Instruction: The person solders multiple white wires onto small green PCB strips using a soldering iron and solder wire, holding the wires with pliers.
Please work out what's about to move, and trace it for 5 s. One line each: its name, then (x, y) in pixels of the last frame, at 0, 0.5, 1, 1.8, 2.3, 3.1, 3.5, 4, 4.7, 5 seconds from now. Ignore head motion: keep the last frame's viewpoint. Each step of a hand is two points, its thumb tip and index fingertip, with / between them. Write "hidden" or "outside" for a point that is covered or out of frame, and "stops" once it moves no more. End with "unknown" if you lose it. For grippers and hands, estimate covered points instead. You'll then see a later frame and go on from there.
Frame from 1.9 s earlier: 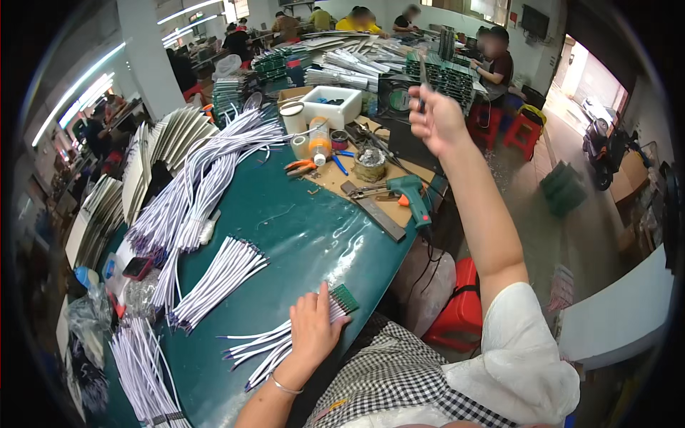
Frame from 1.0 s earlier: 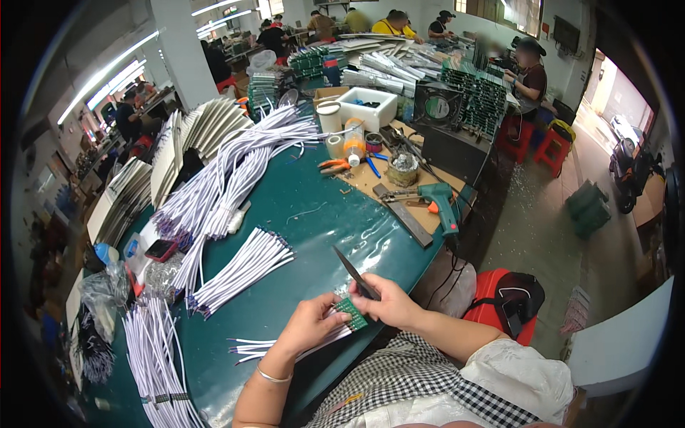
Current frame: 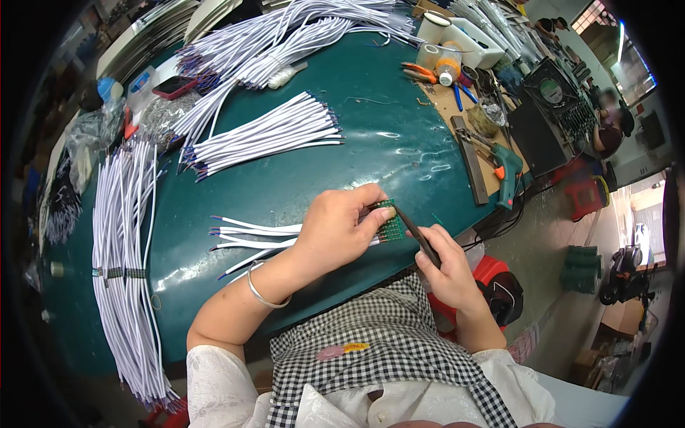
blue-handled needle-nose pliers: (418, 235) (412, 241) (409, 239) (410, 256) (452, 232) (423, 185) (432, 190) stops
green PCB strip with attached white wires: (319, 232) (314, 235) (316, 233) (317, 232) (321, 230) (317, 245) (318, 248) (317, 249) (329, 241) (337, 248)
left hand: (388, 211)/(380, 209) (386, 211)/(383, 213) (385, 205)/(381, 211) (386, 232)/(382, 213) (390, 230)/(396, 204) (380, 235)/(386, 220) (377, 231)/(378, 219) (370, 229)/(368, 226) (384, 257)/(378, 231) (349, 273)/(353, 258)
right hand: (420, 255)/(414, 233) (409, 260)/(405, 249) (405, 265)/(390, 245) (410, 280)/(401, 271) (448, 256)/(433, 244) (420, 204)/(429, 184) (380, 235)/(381, 228) (377, 230)/(374, 225) (399, 215)/(395, 217) (412, 213)/(411, 214)

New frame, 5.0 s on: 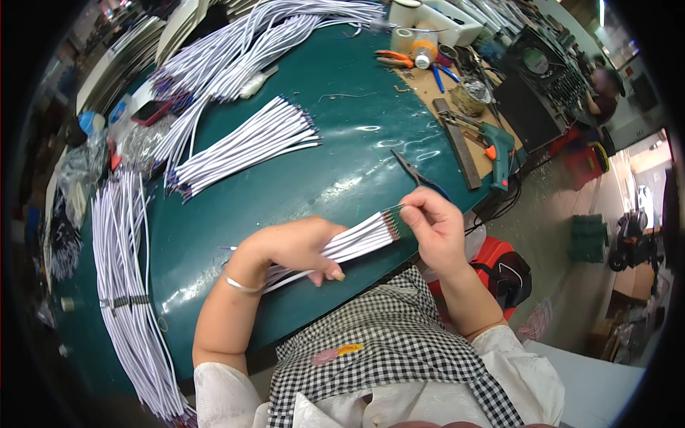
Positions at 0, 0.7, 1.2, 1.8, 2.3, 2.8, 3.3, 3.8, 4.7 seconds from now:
green PCB strip with attached white wires: (327, 251) (297, 240) (292, 241) (304, 240) (308, 239) (308, 238) (308, 243) stops
teal soldering gun with orange trigger: (497, 139) (497, 139) (499, 139) (515, 192) (453, 233) (446, 233) (445, 234) (463, 218) (462, 225)
left hand: (343, 276)/(346, 259) (323, 234)/(315, 218) (325, 213)/(311, 209) (329, 221)/(339, 208) (330, 228)/(346, 209) (337, 232)/(350, 210) (341, 235)/(346, 213) (339, 237)/(348, 211) (336, 232)/(331, 222)
right hand: (399, 208)/(399, 209) (496, 173)/(508, 161) (501, 154)/(505, 151) (487, 238)/(494, 190) (450, 284)/(446, 241) (443, 281)/(437, 253) (438, 276)/(439, 258) (458, 265)/(450, 229) (457, 271)/(449, 236)

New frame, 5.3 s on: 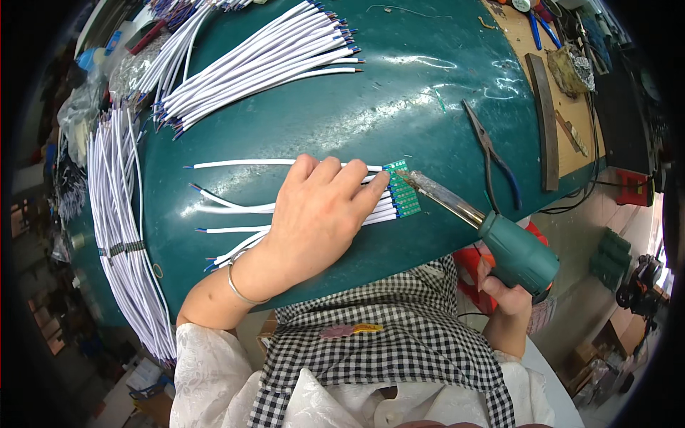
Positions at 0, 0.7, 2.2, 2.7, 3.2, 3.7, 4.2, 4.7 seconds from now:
teal soldering gun with orange trigger: (507, 243) (503, 240) (517, 244) (510, 246) (511, 244) (529, 242) (528, 246) (513, 247)
left hand: (356, 197)/(384, 174) (361, 198)/(381, 175) (358, 200)/(378, 180) (360, 202)/(384, 184) (370, 210)/(385, 185) (366, 210)/(384, 183) (361, 207)/(352, 197) (360, 207)/(384, 187)
right hand: (480, 282)/(487, 270) (474, 277)/(482, 255) (489, 289)/(495, 246) (480, 281)/(487, 267) (478, 280)/(486, 266) (498, 288)/(508, 229) (496, 292)/(504, 238) (482, 292)/(493, 246)

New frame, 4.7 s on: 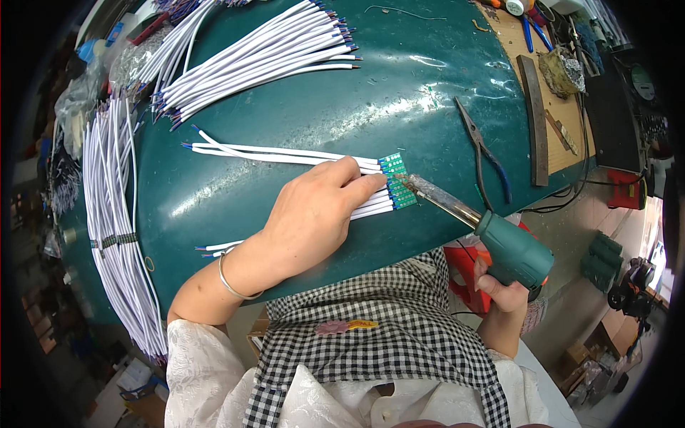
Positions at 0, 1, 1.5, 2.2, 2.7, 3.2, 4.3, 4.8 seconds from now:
teal soldering gun with orange trigger: (504, 241) (504, 244) (520, 240) (509, 243) (503, 244) (499, 252) (516, 248) (506, 251)
left hand: (354, 199)/(378, 179) (365, 204)/(385, 179) (361, 213)/(374, 189) (359, 211)/(383, 187) (362, 211)/(387, 189) (364, 209)/(385, 189) (359, 213)/(355, 198) (361, 220)/(388, 196)
right hand: (474, 286)/(485, 241) (475, 280)/(481, 255) (487, 284)/(498, 233) (478, 284)/(488, 247) (471, 283)/(485, 250) (470, 278)/(478, 259) (486, 286)/(493, 249) (479, 287)/(485, 259)

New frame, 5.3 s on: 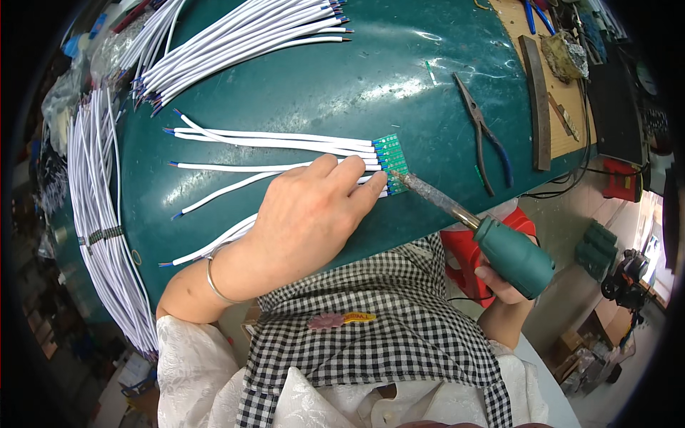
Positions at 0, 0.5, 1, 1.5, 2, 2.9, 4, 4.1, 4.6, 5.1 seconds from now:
teal soldering gun with orange trigger: (503, 248) (546, 245) (525, 257) (521, 250) (513, 252) (510, 253) (530, 251) (528, 251) (511, 253) (509, 259)
left hand: (354, 203)/(381, 175) (353, 205)/(379, 176) (357, 204)/(348, 190) (356, 211)/(354, 193) (360, 196)/(369, 187) (367, 211)/(390, 185) (360, 206)/(349, 196) (358, 207)/(353, 193) (358, 217)/(391, 188) (362, 218)/(390, 187)
right hand: (475, 268)/(482, 242) (506, 285)/(521, 242) (490, 289)/(510, 248) (485, 286)/(496, 249) (481, 285)/(490, 259) (476, 280)/(485, 252) (495, 291)/(506, 241) (493, 291)/(504, 243) (483, 282)/(489, 252) (481, 285)/(489, 252)

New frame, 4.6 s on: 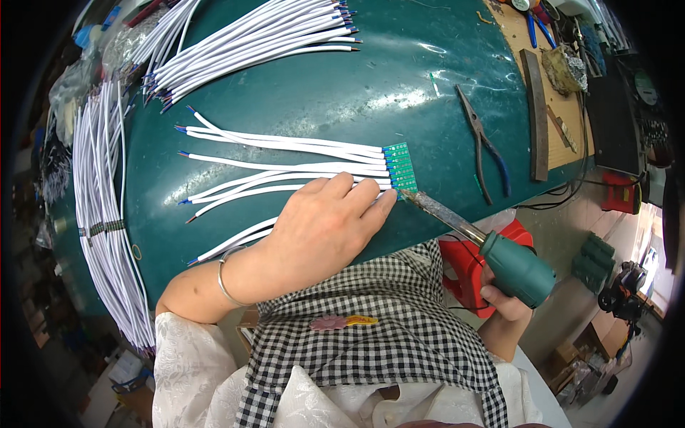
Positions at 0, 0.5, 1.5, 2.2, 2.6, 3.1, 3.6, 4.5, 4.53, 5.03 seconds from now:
teal soldering gun with orange trigger: (508, 261) (506, 267) (528, 262) (510, 264) (503, 273) (541, 261) (510, 264) (577, 207) (580, 200) (562, 144)
left hand: (360, 220)/(393, 194) (365, 222)/(393, 192) (365, 217)/(368, 204) (360, 225)/(390, 196) unknown
right hand: (480, 289)/(487, 260) (478, 292)/(487, 260) (496, 300)/(507, 252) (479, 293)/(487, 261) (474, 293)/(487, 266) (508, 295)/(519, 249) (480, 290)/(487, 261) (577, 245)/(564, 197) (581, 235)/(568, 192) (560, 158)/(556, 158)

